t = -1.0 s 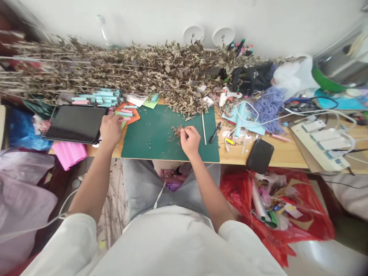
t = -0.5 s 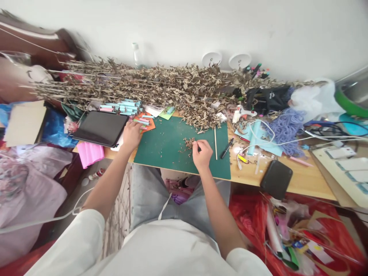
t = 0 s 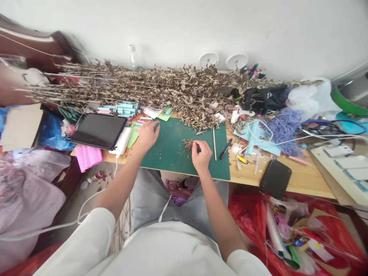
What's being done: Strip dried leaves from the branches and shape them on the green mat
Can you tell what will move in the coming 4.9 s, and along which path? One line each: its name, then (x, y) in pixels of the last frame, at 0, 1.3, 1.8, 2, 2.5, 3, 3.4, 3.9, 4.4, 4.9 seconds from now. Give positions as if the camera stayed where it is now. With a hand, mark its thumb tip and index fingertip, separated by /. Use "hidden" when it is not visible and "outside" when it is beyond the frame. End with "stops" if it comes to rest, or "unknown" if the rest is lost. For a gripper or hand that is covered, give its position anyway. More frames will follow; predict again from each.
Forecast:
pink paper tube: (299, 160) (299, 160) (299, 160) (299, 160) (299, 160) (313, 166) (219, 153) (182, 149) (180, 148) (171, 143)
left hand: (159, 127)/(159, 122) (162, 113)/(163, 111) (163, 127)/(163, 131) (164, 136)/(164, 137) (166, 140)/(167, 139) (167, 139)/(168, 138) (171, 139)/(173, 134) (181, 152)/(179, 149) (180, 150)/(181, 147) (175, 144)/(175, 141)
right hand: (195, 144)/(192, 143) (196, 143)/(192, 144) (309, 150)/(300, 147) (321, 172)/(324, 171) (302, 170)/(299, 165) (309, 173)/(310, 169) (215, 154)/(218, 152) (188, 147)/(192, 140) (180, 149)/(184, 140) (210, 145)/(215, 140)

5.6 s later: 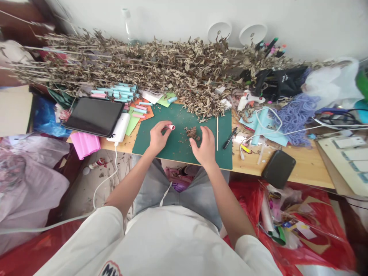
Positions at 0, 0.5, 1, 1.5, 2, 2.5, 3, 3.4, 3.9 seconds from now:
pink paper tube: (171, 126) (169, 125) (168, 126) (186, 125) (193, 127) (195, 129) (202, 139) (202, 138) (205, 141)
thin wooden stick: (217, 133) (217, 133) (217, 133) (216, 130) (232, 148) (234, 152) (226, 152) (232, 153) (228, 148)
small pile of crumbled dried leaves: (191, 133) (191, 133) (177, 133) (178, 131) stops
left hand: (172, 128)/(173, 125) (171, 127)/(172, 124) (171, 127)/(171, 125) (188, 128)/(189, 124) (196, 131)/(196, 126) (198, 133)/(199, 129) (203, 141)/(206, 138) (203, 139)/(205, 137) (206, 141)/(208, 139)
right hand: (191, 139)/(199, 127) (201, 130)/(199, 124) (188, 126)/(187, 120) (219, 140)/(219, 141) (233, 172)/(228, 146) (240, 155)/(229, 150) (222, 150)/(214, 148) (234, 154)/(223, 150) (225, 144)/(215, 145)

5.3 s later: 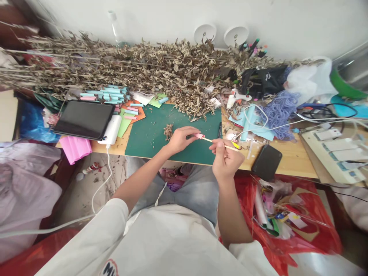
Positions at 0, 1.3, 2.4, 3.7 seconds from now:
pink paper tube: (200, 136) (195, 128) (151, 121) (149, 127)
thin wooden stick: (221, 144) (241, 148) (205, 130) (205, 130)
left hand: (199, 138)/(201, 134) (194, 132)/(197, 128) (152, 124)/(150, 125) (183, 114)/(197, 109)
right hand: (220, 142)/(211, 142) (247, 148)/(233, 145) (183, 140)/(185, 130) (178, 121)/(181, 104)

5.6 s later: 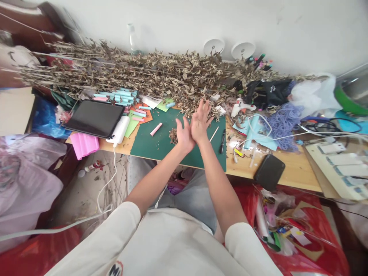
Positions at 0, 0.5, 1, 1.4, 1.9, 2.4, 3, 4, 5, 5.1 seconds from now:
left hand: (179, 119)/(195, 113) (186, 117)/(199, 114) (195, 138)/(195, 136) (192, 140)/(193, 139) (195, 141)/(194, 139) (193, 140)/(194, 139) (195, 141)/(195, 138) (183, 141)/(185, 137) (173, 139)/(179, 128) (171, 136)/(175, 128)
right hand: (197, 110)/(203, 95) (193, 134)/(189, 130) (195, 140)/(194, 138) (195, 141)/(194, 139) (193, 142)/(194, 138) (194, 141)/(194, 140) (195, 141)/(193, 137) (192, 139)/(187, 136) (176, 139)/(180, 125) (174, 138)/(177, 126)

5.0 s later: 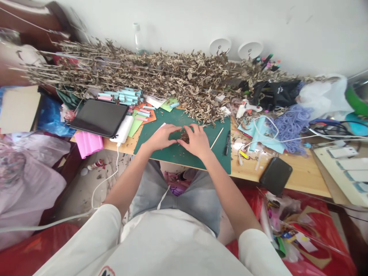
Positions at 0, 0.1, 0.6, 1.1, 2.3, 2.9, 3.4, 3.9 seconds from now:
small pile of crumbled dried leaves: (184, 136) (181, 133) (185, 137) (172, 130) hidden hidden hidden hidden
left hand: (176, 140)/(182, 129) (174, 137)/(179, 128) (183, 141)/(188, 126) (172, 122)/(177, 126) (185, 117)/(199, 112) (186, 117)/(197, 112) (184, 115)/(194, 108) (179, 113)/(189, 105)
right hand: (179, 140)/(183, 126) (177, 139)/(180, 126) (183, 145)/(186, 129) (185, 129)/(185, 132) (180, 121)/(182, 102) (186, 120)/(189, 103) (184, 119)/(186, 103) (183, 116)/(187, 100)

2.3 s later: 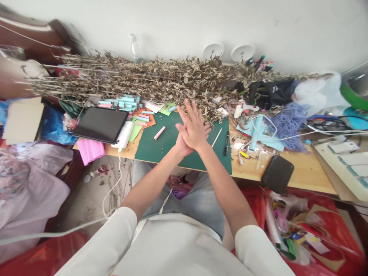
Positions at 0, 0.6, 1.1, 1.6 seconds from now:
left hand: (183, 120)/(196, 114) (184, 120)/(195, 114) (182, 117)/(192, 111) (177, 116)/(187, 108)
right hand: (178, 124)/(179, 106) (184, 122)/(187, 106) (182, 122)/(183, 106) (181, 119)/(185, 103)

